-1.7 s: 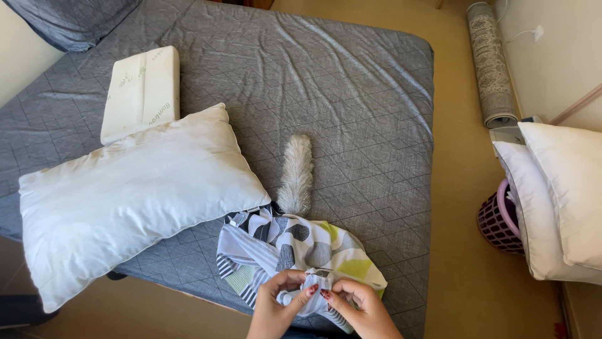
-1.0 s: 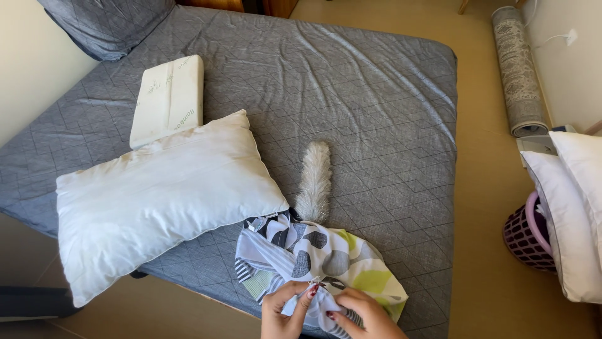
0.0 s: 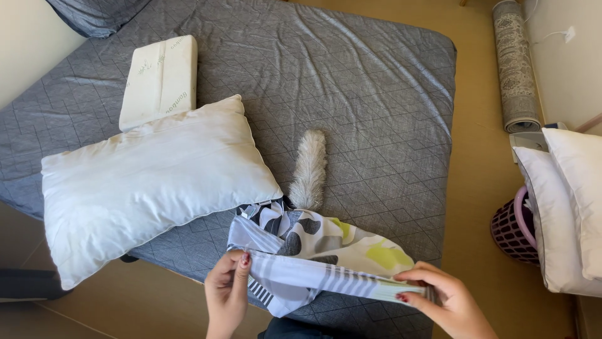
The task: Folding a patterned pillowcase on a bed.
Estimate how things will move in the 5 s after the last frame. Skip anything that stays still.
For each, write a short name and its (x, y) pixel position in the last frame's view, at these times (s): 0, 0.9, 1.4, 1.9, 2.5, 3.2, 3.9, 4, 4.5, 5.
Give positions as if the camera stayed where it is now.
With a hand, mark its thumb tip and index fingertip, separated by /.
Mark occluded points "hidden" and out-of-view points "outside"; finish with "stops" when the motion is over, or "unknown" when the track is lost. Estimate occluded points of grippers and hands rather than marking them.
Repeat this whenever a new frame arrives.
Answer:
patterned pillowcase: (315, 259) (302, 259) (301, 256) (301, 254) (298, 259) stops
left hand: (247, 261)/(253, 260) (222, 255)/(206, 232) (355, 311)/(348, 281) (324, 280)/(329, 268) (346, 296)/(335, 274) (352, 317)/(349, 287) (329, 282)/(340, 271) (323, 279)/(334, 268) (342, 286)/(340, 275) (344, 302)/(340, 280)
right hand: (404, 300)/(397, 283) (379, 292)/(383, 289) (355, 293)/(360, 290) (362, 284)/(359, 275) (376, 267)/(373, 265) (354, 286)/(348, 282) (370, 292)/(368, 286) (379, 279)/(374, 276) (343, 297)/(355, 285) (375, 272)/(369, 271)

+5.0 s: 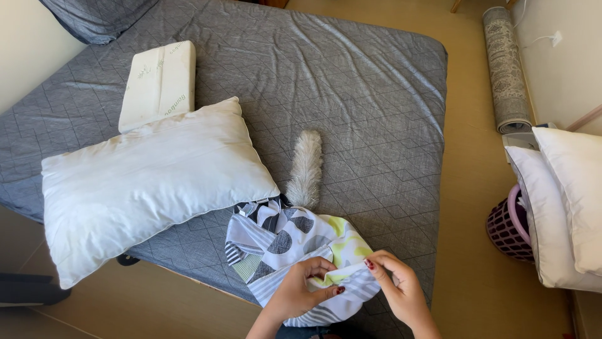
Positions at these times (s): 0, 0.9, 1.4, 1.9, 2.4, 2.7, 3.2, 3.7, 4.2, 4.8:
patterned pillowcase: (299, 256) (292, 254) (292, 256) (290, 253) (290, 252) (290, 253) (289, 253) (295, 256) (341, 268) (343, 277)
left hand: (341, 295)/(337, 275) (333, 271)/(338, 271) (320, 262)/(326, 264) (309, 261)/(317, 260) (324, 268)/(328, 271) (327, 270)/(332, 276) (324, 264)/(331, 278) (346, 304)/(343, 289) (311, 302)/(299, 297) (288, 282)/(285, 271)
right hand: (371, 266)/(365, 265) (347, 275)/(344, 277) (354, 276)/(349, 272) (335, 288)/(335, 289) (334, 280)/(337, 268) (355, 269)/(350, 269) (342, 280)/(342, 257) (378, 268)/(371, 261) (522, 271)/(498, 267) (570, 276)/(527, 281)

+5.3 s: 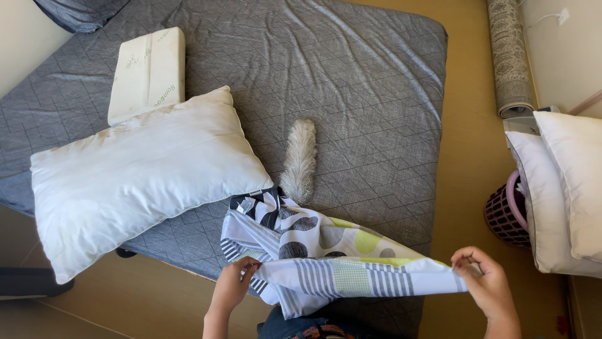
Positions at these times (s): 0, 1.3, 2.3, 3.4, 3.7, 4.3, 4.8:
patterned pillowcase: (325, 259) (314, 258) (284, 244) (288, 248) (286, 246) (305, 261) (349, 145)
left hand: (257, 266)/(257, 263) (249, 227)/(244, 227) (341, 253)/(338, 245) (334, 255)/(326, 252) (334, 265)/(329, 243) (246, 274)/(247, 281) (184, 105)/(172, 57)
right hand: (454, 264)/(454, 262) (392, 250)/(412, 260) (351, 249)/(350, 239) (369, 231)/(365, 218) (351, 252)/(352, 252) (405, 271)/(406, 276) (598, 117)/(598, 100)

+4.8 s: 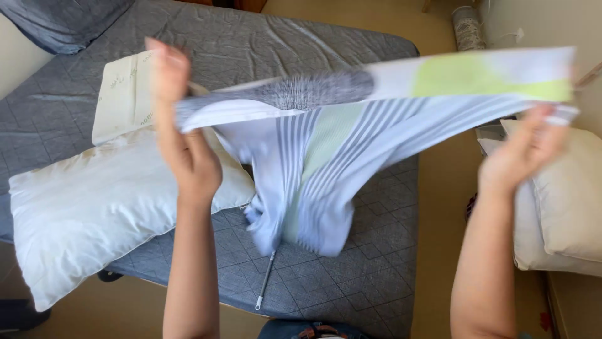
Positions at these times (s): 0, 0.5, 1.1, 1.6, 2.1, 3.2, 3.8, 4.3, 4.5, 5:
patterned pillowcase: (334, 146) (339, 248) (381, 182) (323, 232) (323, 179) (310, 213) (320, 208) (317, 243) (315, 238) (322, 242)
left hand: (185, 116)/(175, 73) (271, 321)/(265, 318) (249, 214)/(238, 199) (247, 258)/(250, 260) (258, 265)/(264, 255) (246, 248)/(249, 247) (242, 318)/(241, 316) (259, 317)/(245, 301) (275, 256)/(269, 238) (280, 213)/(261, 201)
right hand: (541, 113)/(540, 99) (396, 325)/(395, 327) (459, 214)/(457, 210) (401, 262)/(398, 262) (387, 299)/(388, 295) (383, 241)/(382, 229) (411, 313)/(406, 312) (386, 298)/(391, 299) (367, 272)/(370, 265) (344, 279)/(344, 269)

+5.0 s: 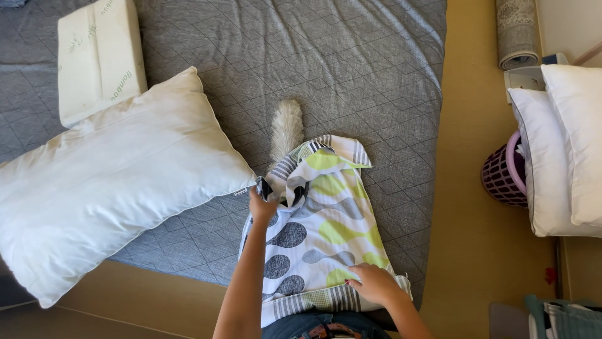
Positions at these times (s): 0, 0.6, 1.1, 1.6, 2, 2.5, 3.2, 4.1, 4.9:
patterned pillowcase: (325, 231) (319, 241) (320, 258) (319, 254) (317, 259) (315, 268) (315, 264) (321, 257) (319, 260)
left hand: (275, 199)/(253, 185) (233, 261)/(247, 248) (280, 323)/(270, 296) (251, 309)/(244, 306) (295, 297)/(281, 274) (308, 271)/(285, 255) (220, 291)/(220, 277) (209, 291)/(211, 280) (269, 298)/(269, 285)
right hand: (351, 283)/(350, 269) (323, 253)/(319, 238) (334, 232)/(327, 229) (366, 259)/(372, 254) (359, 247)/(364, 234) (313, 246)/(323, 242) (394, 232)/(391, 222) (440, 222)/(431, 206) (364, 265)/(359, 265)

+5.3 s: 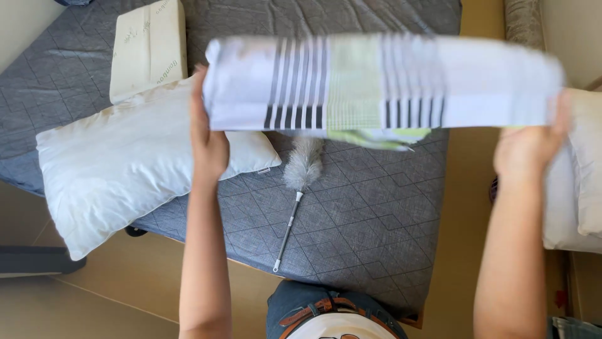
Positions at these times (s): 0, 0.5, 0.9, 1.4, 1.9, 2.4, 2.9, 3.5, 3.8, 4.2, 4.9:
patterned pillowcase: (372, 89) (339, 133) (335, 191) (357, 122) (338, 209) (360, 145) (393, 115) (380, 141) (378, 141) (386, 145) (368, 174)
left hand: (216, 115)/(205, 85) (244, 245)/(235, 222) (253, 287)/(249, 273) (229, 166)/(222, 134) (255, 263)/(259, 257) (251, 139)/(249, 121) (153, 134)/(152, 150) (318, 198)/(308, 190) (317, 190)/(303, 189) (315, 185)/(314, 190) (238, 213)/(239, 196)
right hand: (544, 105)/(549, 91) (438, 237)/(437, 226) (420, 296)/(416, 283) (505, 149)/(557, 130) (423, 273)/(405, 266) (477, 153)/(476, 139) (558, 201)/(566, 179) (405, 222)/(404, 207) (410, 223)/(411, 210) (453, 229)/(456, 216) (469, 291)/(455, 279)

